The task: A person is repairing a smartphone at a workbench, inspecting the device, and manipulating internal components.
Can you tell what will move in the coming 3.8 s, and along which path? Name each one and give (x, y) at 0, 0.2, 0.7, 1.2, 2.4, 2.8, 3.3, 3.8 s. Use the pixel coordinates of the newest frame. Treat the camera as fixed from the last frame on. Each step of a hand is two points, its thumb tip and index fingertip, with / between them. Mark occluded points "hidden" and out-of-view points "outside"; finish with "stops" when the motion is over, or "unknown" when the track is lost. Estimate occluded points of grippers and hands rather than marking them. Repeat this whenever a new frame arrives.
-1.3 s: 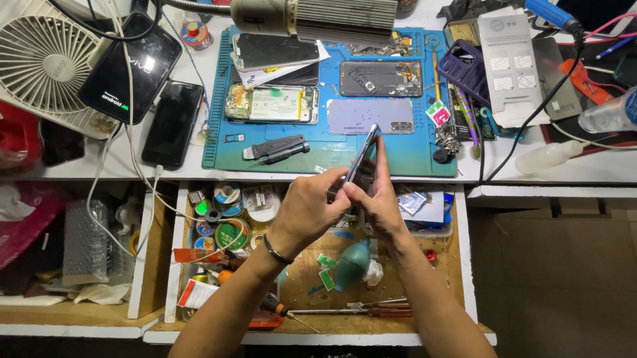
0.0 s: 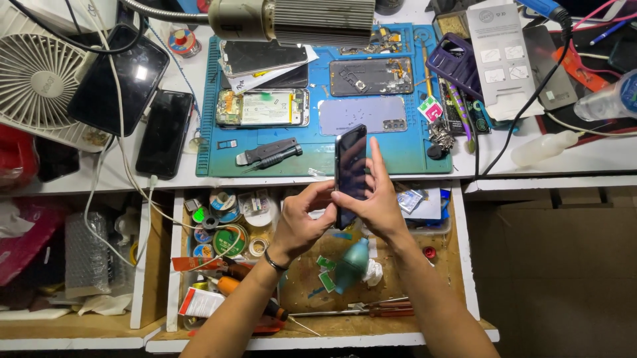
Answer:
smartphone with back cover removed: (350, 173) (356, 173) (378, 181) (357, 162) (366, 180) (370, 177) (364, 174) (362, 174)
left hand: (335, 204)/(339, 184) (333, 198)/(336, 171) (342, 216)/(354, 197) (320, 193)/(319, 158) (351, 230)/(373, 218) (355, 236)/(373, 221) (355, 204)/(361, 187) (352, 206)/(363, 195)
right hand: (336, 198)/(378, 142) (335, 208)/(368, 143) (337, 210)/(402, 149) (345, 191)/(381, 135) (368, 181)/(393, 154) (371, 180)/(392, 149) (334, 208)/(383, 143) (336, 208)/(383, 143)

